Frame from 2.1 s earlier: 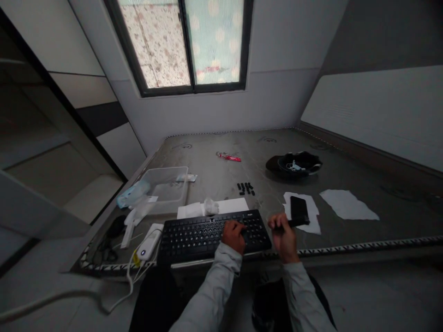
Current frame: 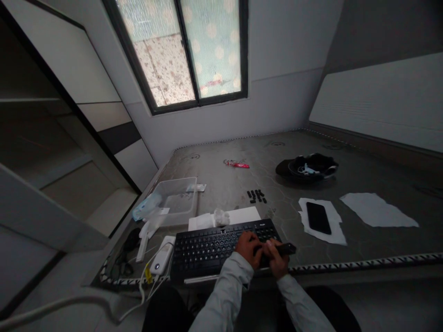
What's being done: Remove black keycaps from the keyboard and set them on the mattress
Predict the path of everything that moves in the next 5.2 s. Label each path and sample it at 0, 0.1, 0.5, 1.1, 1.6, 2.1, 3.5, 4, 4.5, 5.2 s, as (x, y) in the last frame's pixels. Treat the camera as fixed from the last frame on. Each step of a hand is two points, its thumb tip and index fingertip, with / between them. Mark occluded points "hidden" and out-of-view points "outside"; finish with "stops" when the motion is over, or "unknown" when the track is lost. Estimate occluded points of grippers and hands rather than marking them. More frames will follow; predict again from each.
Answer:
black keycap puller tool: hidden (283, 249) (284, 246) (292, 239) (303, 238) (274, 239) (270, 241) (269, 241) (270, 239) (281, 237)
left hand: (261, 251)/(264, 248) (261, 251)/(263, 249) (263, 252)/(265, 249) (270, 255)/(264, 244) (265, 249)/(263, 244) (257, 239)/(257, 238) stops

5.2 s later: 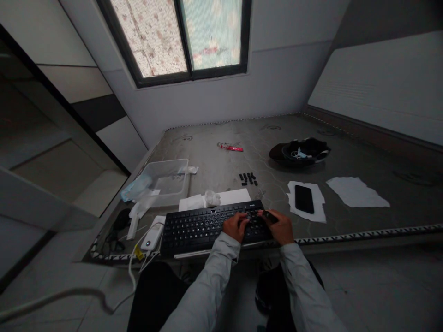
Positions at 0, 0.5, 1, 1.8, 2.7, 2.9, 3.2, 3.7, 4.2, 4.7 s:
black keycap puller tool: (269, 217) (268, 218) (262, 220) (277, 191) (246, 176) stops
black keycap: (259, 214) (258, 214) (250, 218) (263, 193) (244, 180) hidden hidden hidden hidden hidden
right hand: (261, 214)/(259, 213) (259, 217)/(257, 214) (256, 221)/(252, 217) (263, 193)/(266, 193) (243, 180)/(247, 180) (243, 180)/(247, 180) (243, 179)/(248, 179) (246, 177)/(251, 177) stops

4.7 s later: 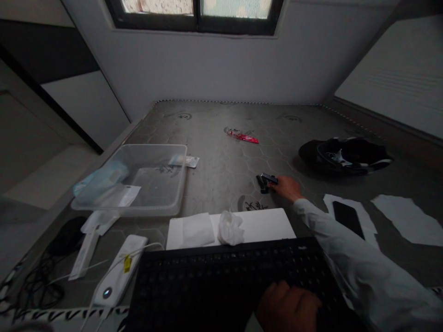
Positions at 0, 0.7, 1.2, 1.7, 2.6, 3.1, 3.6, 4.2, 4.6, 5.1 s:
black keycap puller tool: (271, 178) (269, 178) (287, 168) (434, 237) outside (351, 250) (326, 234) (320, 263) (385, 268) (302, 263)
left hand: (313, 300)/(316, 304) (313, 299)/(316, 306) (312, 301)/(318, 304) (320, 320)/(327, 312) (282, 259)/(284, 249) (281, 261)/(285, 251) (280, 261)/(283, 250) (276, 260)/(278, 249) (282, 258)/(281, 255) (278, 259)/(281, 254)
right hand: (268, 185)/(272, 185) (267, 182)/(271, 183) (279, 169)/(279, 172) (413, 235)/(395, 241) outside (341, 235)/(331, 260) (311, 227)/(310, 243) (297, 253)/(293, 263) (349, 248)/(342, 273) (290, 260)/(281, 250)

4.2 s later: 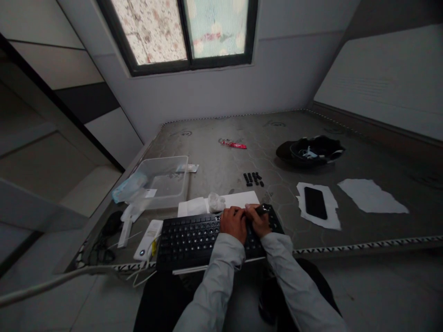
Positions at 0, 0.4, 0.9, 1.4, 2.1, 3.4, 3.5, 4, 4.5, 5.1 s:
black keycap puller tool: (261, 210) (284, 203) (254, 214) (255, 215) (257, 213) (282, 202) (282, 202) (281, 202) (284, 200) (304, 199)
black keycap: hidden hidden (242, 213) (242, 214) (246, 214) (240, 173) (241, 173) (241, 173) (242, 171) (241, 175)
left hand: (244, 218)/(246, 212) (246, 215)/(246, 214) (240, 212)/(243, 210) (239, 213)/(241, 212) (245, 214)/(243, 213) (240, 175)/(238, 173) (240, 174)/(239, 172) (241, 176)/(239, 174) (242, 175)/(240, 170) (270, 185)/(266, 186)
right hand: (247, 205)/(250, 215) (267, 196)/(269, 212) (248, 213)/(243, 208) (249, 214)/(244, 211) (250, 214)/(246, 212) (278, 202)/(273, 199) (279, 202)/(273, 199) (277, 201)/(271, 199) (280, 200)/(276, 199) (294, 192)/(287, 198)

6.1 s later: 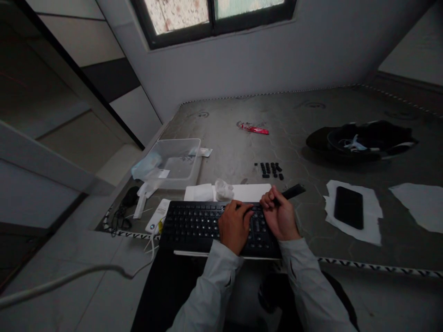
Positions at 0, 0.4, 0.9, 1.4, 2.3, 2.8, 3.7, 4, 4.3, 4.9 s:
black keycap puller tool: (287, 195) (277, 190) (265, 204) (272, 199) (285, 191) (274, 188) (280, 203) (274, 206) (283, 207) (300, 205)
black keycap: hidden hidden hidden hidden hidden hidden (246, 201) (252, 199) (264, 200) (278, 199)
left hand: (251, 212)/(253, 206) (252, 212)/(253, 206) (249, 213)/(253, 207) (252, 210)/(254, 207) (250, 207)/(253, 207) (249, 208)/(253, 206) (243, 202)/(245, 201) (248, 199)/(250, 197) (260, 200)/(261, 200) (277, 203)/(280, 199)
right hand: (273, 186)/(274, 199) (264, 183)/(266, 195) (251, 195)/(255, 209) unknown

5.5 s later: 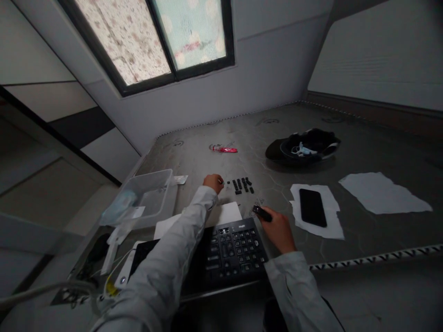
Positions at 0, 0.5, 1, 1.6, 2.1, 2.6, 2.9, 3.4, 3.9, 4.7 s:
black keycap puller tool: (262, 213) (259, 210) (263, 210) (263, 210) (263, 210) (264, 210) (263, 209) (268, 205) (281, 206) (246, 221)
left hand: (222, 186)/(223, 184) (223, 184)/(223, 181) (224, 185)/(224, 182) (225, 185)/(224, 182) (225, 185)/(224, 182) (225, 185)/(224, 182) (225, 185)/(224, 182) (226, 182)/(227, 180) (239, 201)/(239, 200) (220, 246)/(228, 237)
right hand: (258, 214)/(255, 212) (256, 211)/(252, 210) (259, 210)/(255, 209) (260, 210)/(256, 210) (259, 210)/(256, 209) (260, 210)/(256, 209) (259, 209)/(256, 210) (261, 204)/(262, 206) (269, 204)/(271, 216) (239, 213)/(242, 228)

